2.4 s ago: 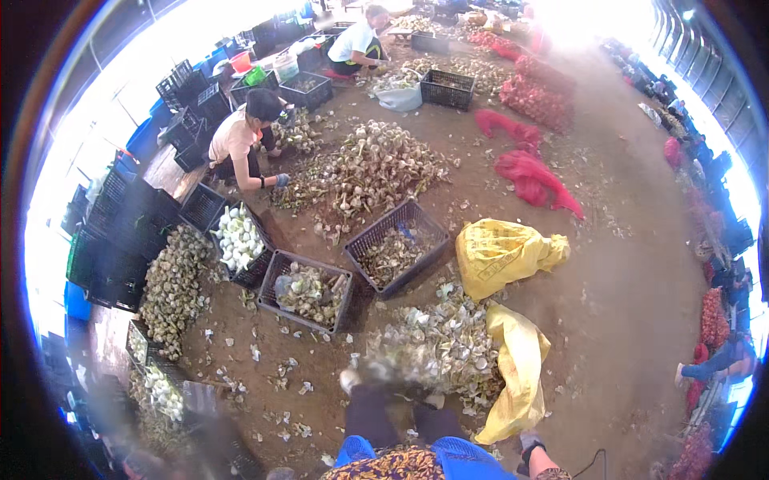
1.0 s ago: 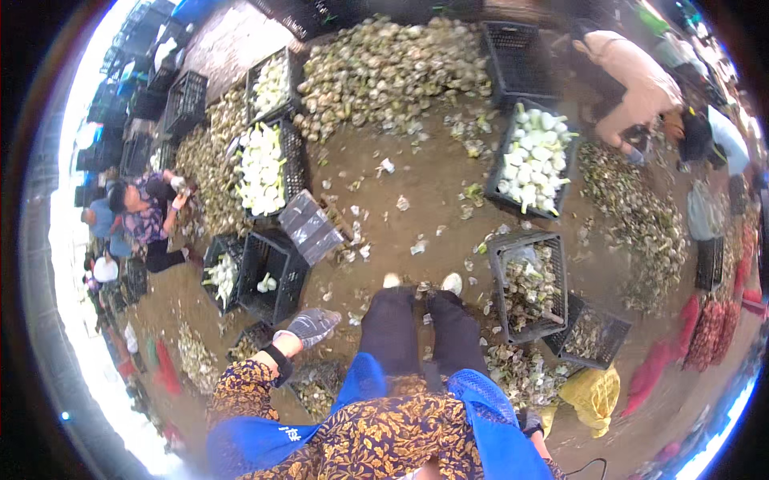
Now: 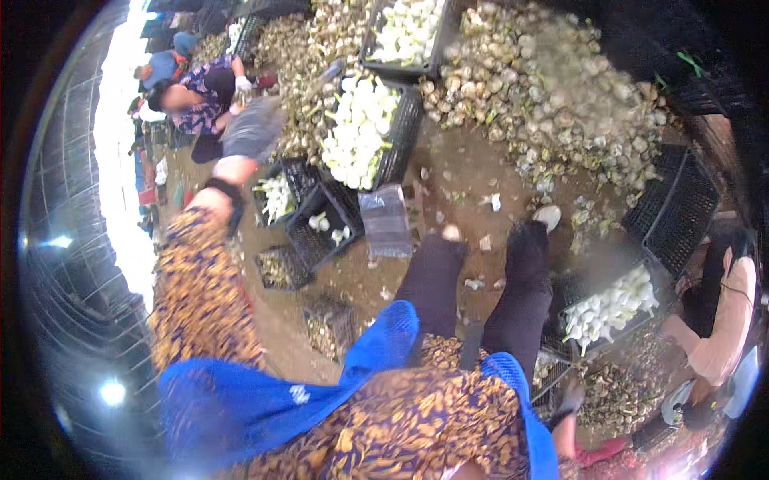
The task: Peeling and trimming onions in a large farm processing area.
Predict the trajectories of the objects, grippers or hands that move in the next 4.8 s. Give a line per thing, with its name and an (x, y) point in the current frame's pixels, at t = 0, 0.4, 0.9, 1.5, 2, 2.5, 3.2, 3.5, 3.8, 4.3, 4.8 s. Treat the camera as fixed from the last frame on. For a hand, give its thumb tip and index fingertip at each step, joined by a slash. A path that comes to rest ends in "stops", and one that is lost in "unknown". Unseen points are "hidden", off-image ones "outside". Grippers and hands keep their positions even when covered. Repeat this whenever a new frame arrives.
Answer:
small wooden folding stool: (388, 221) (388, 221) (377, 219) (460, 218) (481, 218) stops
onion with green stalk: hidden hidden hidden hidden hidden (481, 133) (461, 104) (462, 128) (472, 135) (481, 133) (482, 137)
left hand: (276, 116)/(279, 106) (499, 196)/(500, 191) (487, 190)/(489, 182) (496, 159)/(502, 153) (482, 113)/(487, 100) (418, 83)/(422, 73) (446, 105)/(450, 100) (461, 120)/(462, 108) (463, 131)/(467, 121) (478, 134)/(477, 122) (470, 112)/(489, 123)
right hand: (573, 370)/(580, 371) (527, 222)/(529, 212) (480, 226)/(482, 223) (465, 187)/(461, 180) (489, 122)/(494, 121) (477, 134)/(486, 122) (461, 111)/(469, 93) (459, 147)/(463, 127) (482, 137)/(488, 134) (488, 135)/(488, 134) (495, 140)/(496, 136)

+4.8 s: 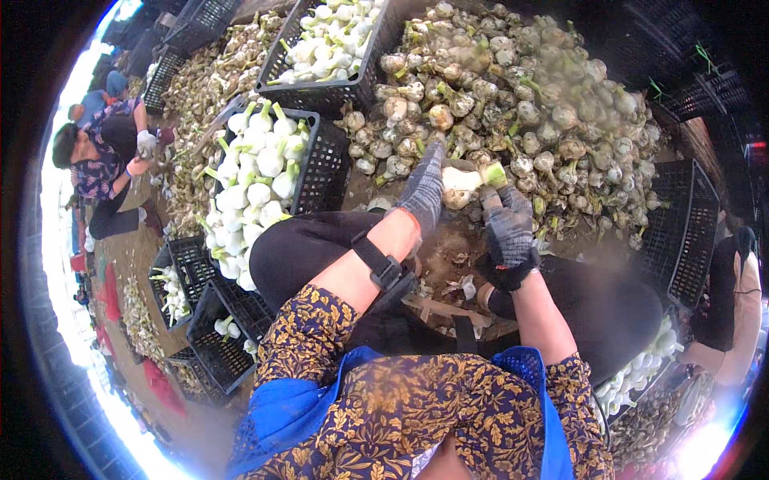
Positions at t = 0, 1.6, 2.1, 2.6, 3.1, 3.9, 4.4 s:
onion with green stalk: (459, 186) (469, 188) (445, 172) (457, 211) (466, 212) (456, 208) (462, 204)
left hand: (437, 141)/(469, 160) (464, 161)/(466, 173) (419, 137)/(441, 148) (469, 195)/(474, 161) (475, 199)/(479, 174) (464, 193)/(463, 182) (468, 180)/(459, 171)
right hand: (484, 189)/(481, 183) (500, 194)/(496, 182) (551, 226)/(544, 200) (476, 203)/(470, 205) (476, 223)/(477, 216) (463, 213)/(464, 213) (486, 210)/(493, 204)

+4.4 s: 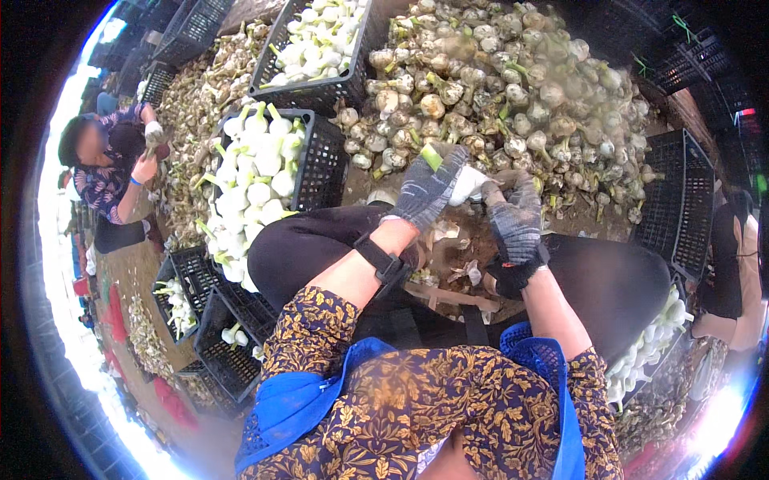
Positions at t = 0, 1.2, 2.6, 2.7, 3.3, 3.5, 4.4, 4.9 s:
onion with green stalk: (460, 184) (683, 275) hidden hidden hidden hidden hidden hidden
onion with green stalk: hidden hidden (525, 122) (507, 130) (469, 164) stops
left hand: (464, 159)/(455, 153) (436, 123)/(452, 121) (484, 153)/(484, 134) (481, 148)/(480, 129) (454, 158)/(454, 130) (457, 157)/(453, 129) (458, 143)/(457, 135) (471, 150)/(468, 149)
right hand: (484, 187)/(490, 181) (696, 283)/(688, 266) (538, 119)/(543, 109) (513, 129)/(518, 116) (481, 154)/(480, 156) (482, 156)/(476, 162) (498, 156)/(497, 152) (495, 161)/(498, 149)

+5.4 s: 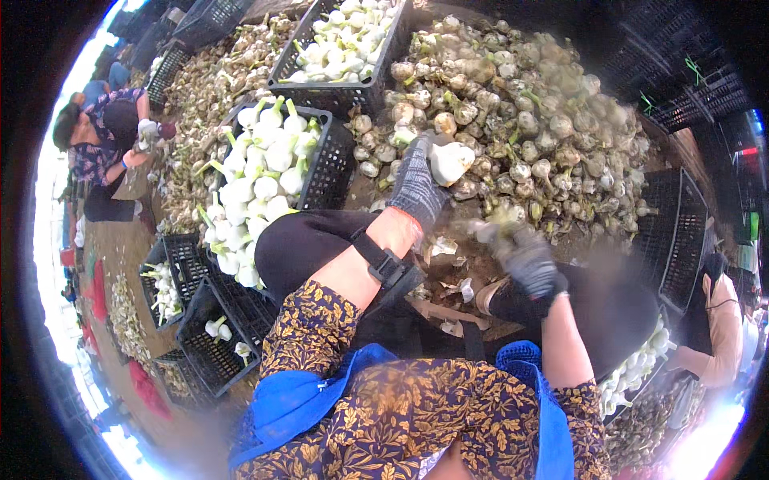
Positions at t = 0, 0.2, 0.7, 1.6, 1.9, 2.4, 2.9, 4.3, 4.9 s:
onion with green stalk: (449, 162) (456, 178) (468, 190) (467, 193) (461, 194) (466, 199) (466, 193) (471, 190) (458, 191)
left hand: (419, 133)/(440, 133) (432, 132)/(452, 145) (465, 161)/(459, 146) (465, 172)/(462, 152) (456, 152)/(465, 168) (468, 183)/(479, 152) (450, 137)/(464, 160) (451, 142)/(465, 171) (449, 144)/(471, 163)
right hand: (493, 248)/(499, 228) (477, 225)/(496, 203) (481, 202)/(475, 194) (490, 216)/(491, 194) (484, 238)/(482, 220) (478, 208)/(476, 209) (504, 205)/(499, 196) (492, 202)/(497, 192) (490, 213)/(500, 181)

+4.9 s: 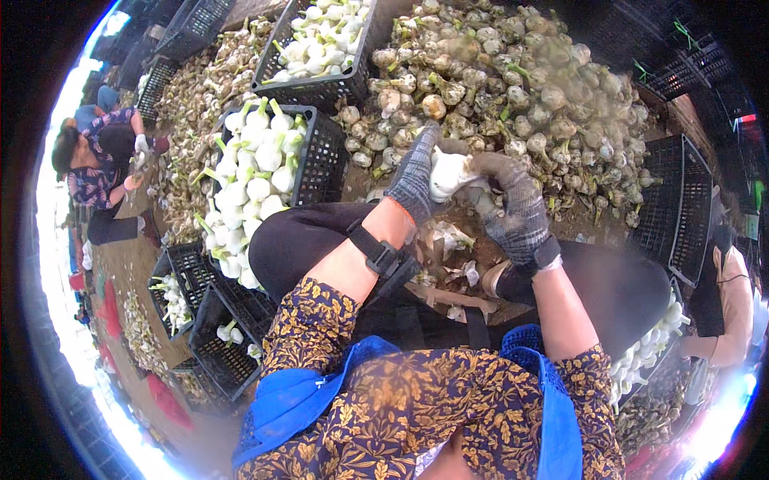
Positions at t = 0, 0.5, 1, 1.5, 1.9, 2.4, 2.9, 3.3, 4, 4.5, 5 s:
onion with green stalk: (447, 173) (435, 159) (440, 163) (442, 160) (445, 161) (438, 160) (474, 199) (678, 332) hidden hidden hidden
onion with green stalk: hidden hidden hidden hidden hidden hidden hidden hidden hidden (525, 143) (457, 164)
left hand: (434, 125)/(459, 143) (402, 119)/(430, 131) (408, 114)/(434, 130) (419, 124)/(440, 131) (418, 119)/(443, 133) (411, 124)/(431, 132) (453, 163)/(457, 145) (456, 139)/(467, 134) (468, 153)/(475, 149) (473, 151)/(482, 141) (443, 157)/(441, 137)
right hand: (481, 192)/(488, 158) (462, 206)/(473, 179) (456, 223)/(463, 216) (500, 185)/(483, 191) (480, 177)/(466, 176) (474, 194)/(467, 193) (518, 178)/(482, 172) (684, 330)/(691, 323) (578, 148)/(591, 122) (517, 137)/(537, 138) (490, 160)/(476, 161)

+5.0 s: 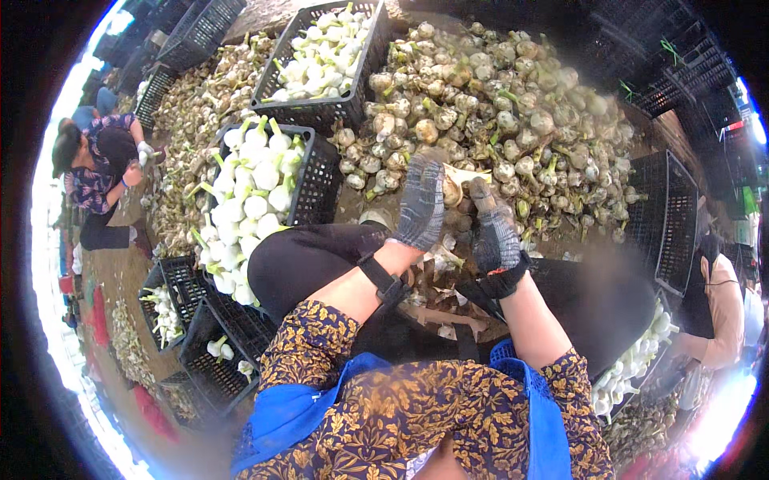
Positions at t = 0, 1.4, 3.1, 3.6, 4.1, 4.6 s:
onion with green stalk: (449, 188) (460, 188) (457, 196) (447, 186) (441, 201) (453, 219)
left hand: (436, 182)/(435, 162) (446, 168)/(455, 172) (460, 188)/(458, 181) (426, 161)/(442, 158) (427, 167)/(434, 167) (458, 192)/(459, 186)
right hand: (481, 184)/(467, 185) (487, 179)/(488, 174) (493, 190)/(491, 188) (515, 212)/(511, 206) (467, 223)/(468, 221) (465, 211)/(461, 214)

